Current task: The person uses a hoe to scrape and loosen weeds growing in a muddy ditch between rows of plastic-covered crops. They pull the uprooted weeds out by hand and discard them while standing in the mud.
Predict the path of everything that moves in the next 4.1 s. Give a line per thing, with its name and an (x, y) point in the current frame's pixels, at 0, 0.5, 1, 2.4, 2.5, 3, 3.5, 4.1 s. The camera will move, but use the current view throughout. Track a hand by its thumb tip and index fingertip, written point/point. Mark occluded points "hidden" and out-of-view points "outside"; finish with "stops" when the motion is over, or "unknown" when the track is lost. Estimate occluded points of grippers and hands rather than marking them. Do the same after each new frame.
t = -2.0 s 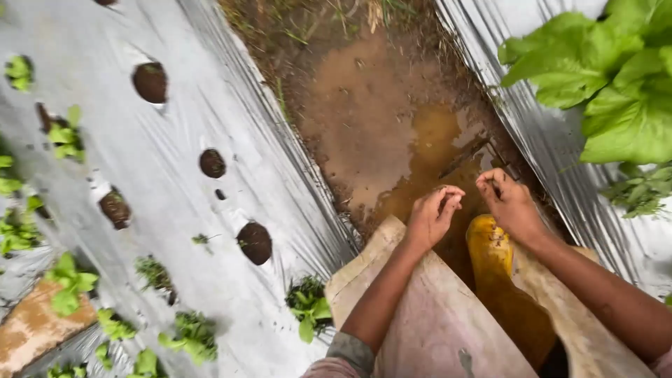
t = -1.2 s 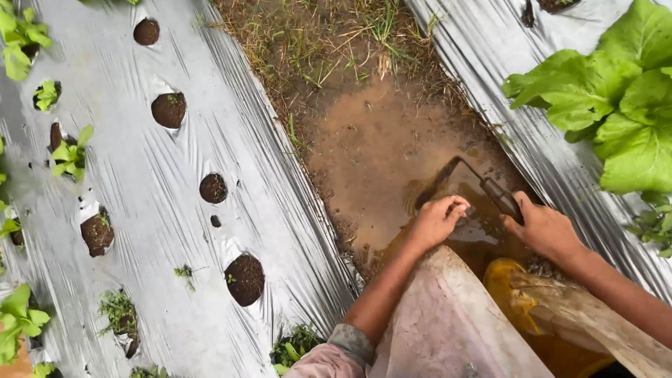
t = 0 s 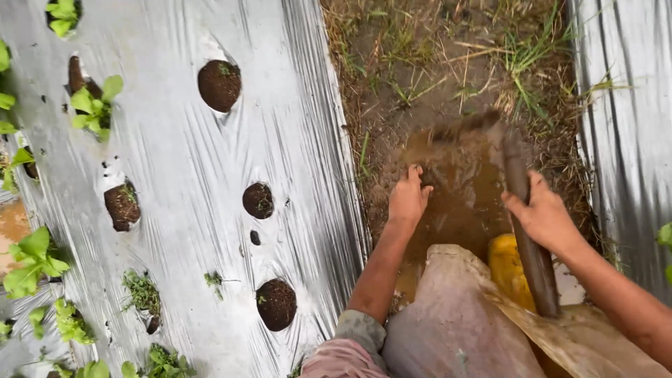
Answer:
hand hoe with wooden handle: (517, 178) (508, 189) (510, 177) (539, 162) (531, 179) (543, 177) (534, 183) (543, 177)
left hand: (429, 188)/(418, 173) (436, 174)/(435, 165) (425, 196)/(422, 176) (446, 176)/(455, 170) (440, 175)/(462, 161) (444, 168)/(455, 162) (449, 171)/(458, 163) (447, 178)/(463, 173)
right hand: (505, 196)/(513, 187) (500, 211)/(504, 195) (504, 200)/(510, 166) (524, 178)/(538, 171) (524, 199)/(530, 188) (533, 198)/(538, 189) (528, 207)/(532, 193) (532, 199)/(538, 186)

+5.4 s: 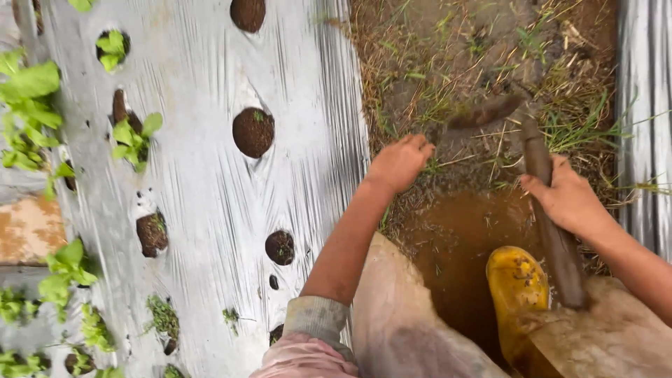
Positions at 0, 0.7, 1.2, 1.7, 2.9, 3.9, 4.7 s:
hand hoe with wooden handle: (538, 163) (508, 188) (509, 169) (508, 171) (501, 187) (531, 196) (583, 181)
left hand: (402, 165)/(431, 147) (439, 188)/(422, 187) (441, 187)/(431, 197) (443, 184)/(431, 197) (445, 193)/(436, 209) (434, 201)/(458, 183) (469, 199)/(493, 189)
right hand: (523, 176)/(539, 167) (497, 206)/(502, 202) (500, 188)/(507, 179) (498, 187)/(510, 177) (502, 212)/(501, 193) (524, 221)/(533, 212) (568, 201)/(579, 193)

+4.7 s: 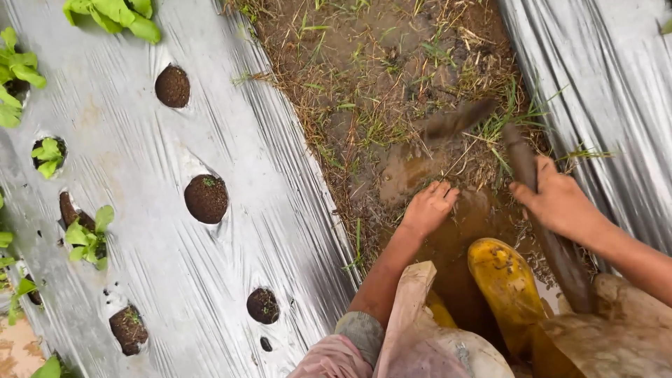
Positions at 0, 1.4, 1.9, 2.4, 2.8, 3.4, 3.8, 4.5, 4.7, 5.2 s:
hand hoe with wooden handle: (523, 166) (542, 210) (528, 172) (513, 188) (520, 164) (456, 183) (438, 167) (425, 181) (429, 211) (434, 203)
left hand: (437, 204)/(455, 188) (451, 202)/(453, 194) (432, 197)/(425, 183) (432, 211)/(433, 203) (428, 204)/(425, 196) (383, 210)/(375, 202) (370, 220)/(370, 208) (385, 230)/(387, 211) (385, 231)/(388, 211) (383, 228)/(398, 200)
right hand: (515, 188)/(524, 177) (546, 238)/(548, 223) (524, 197)/(531, 192) (515, 211)/(515, 192) (517, 189)/(525, 176) (455, 207)/(449, 150) (432, 186)/(441, 169) (424, 198)/(428, 184) (434, 231)/(436, 219) (439, 221)/(439, 207)

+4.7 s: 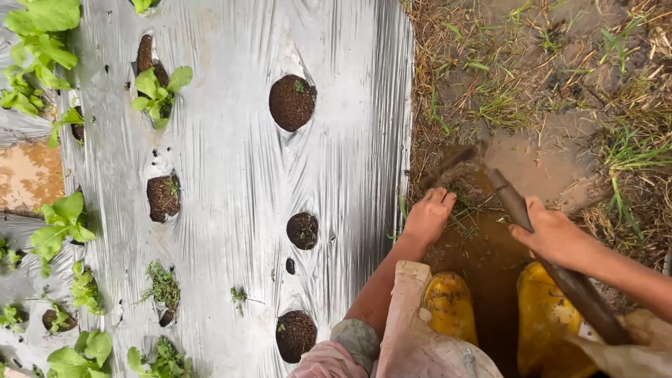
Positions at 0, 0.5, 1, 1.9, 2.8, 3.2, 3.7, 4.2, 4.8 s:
hand hoe with wooden handle: (517, 208) (525, 202) (525, 174) (504, 197) (498, 216) (504, 218) (495, 208) (498, 202) (497, 219)
left hand: (437, 212)/(451, 193) (437, 208)/(468, 187) (441, 227)/(461, 215) (421, 227)/(435, 209) (461, 248)/(459, 232) (445, 255)/(461, 241) (475, 253)/(465, 242) (446, 245)/(422, 268) (446, 254)/(444, 266)
right hand: (514, 230)/(518, 220) (524, 222)/(526, 209) (516, 196)/(526, 186) (510, 222)/(510, 206) (507, 245)/(504, 227) (515, 245)/(511, 227) (505, 236)/(507, 221) (507, 229)/(506, 211) (512, 246)/(512, 232)

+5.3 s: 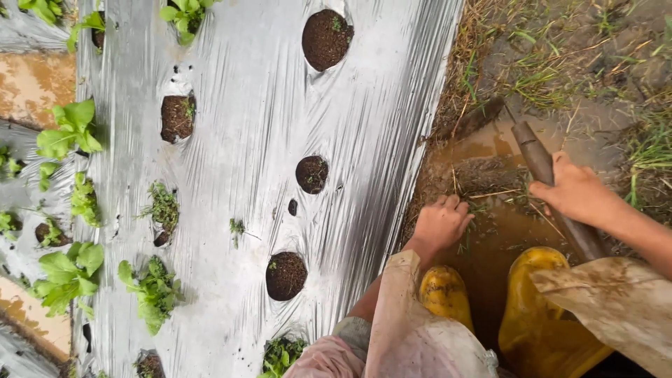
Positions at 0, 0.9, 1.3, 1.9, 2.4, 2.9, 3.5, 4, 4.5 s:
hand hoe with wooden handle: (539, 163) (579, 183) (527, 189) (547, 200) (572, 198) (582, 234) (593, 209) (542, 218) (516, 212)
left hand: (473, 216)/(461, 210) (475, 239)/(487, 225) (451, 236)/(443, 217) (452, 232)/(456, 233) (463, 240)/(474, 234) (503, 235)/(509, 214) (496, 250)/(509, 241) (463, 249)/(467, 232) (459, 257)/(474, 252)
right hand: (532, 186)/(549, 181) (570, 215)/(581, 206) (523, 215)/(535, 205) (544, 227)/(558, 219) (563, 228)/(576, 208) (580, 267)/(588, 262) (582, 233)/(594, 223) (544, 248)/(550, 234) (519, 239)/(522, 224)

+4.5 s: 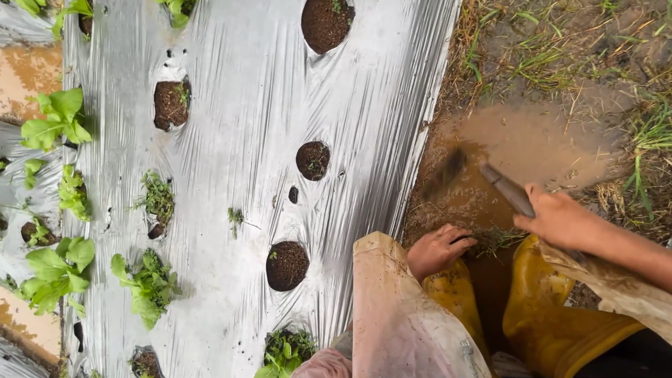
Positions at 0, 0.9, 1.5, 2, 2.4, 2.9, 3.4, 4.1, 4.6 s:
hand hoe with wooden handle: (517, 196) (521, 209) (589, 201) (652, 245) (647, 251) (668, 258) outside outside outside
left hand: (459, 245)/(475, 239) (475, 249)/(485, 233) (482, 236)/(492, 215) (536, 222)/(556, 204) (593, 224)/(611, 207) (564, 225)/(579, 224) (559, 225)/(612, 229) (654, 238)/(665, 203) (651, 217)/(668, 210)
right hand: (521, 223)/(523, 208) (527, 240)/(531, 228) (585, 234)/(596, 224) (638, 265)/(650, 265) (632, 281)/(644, 277) (649, 281)/(657, 281) (671, 286)/outside outside outside

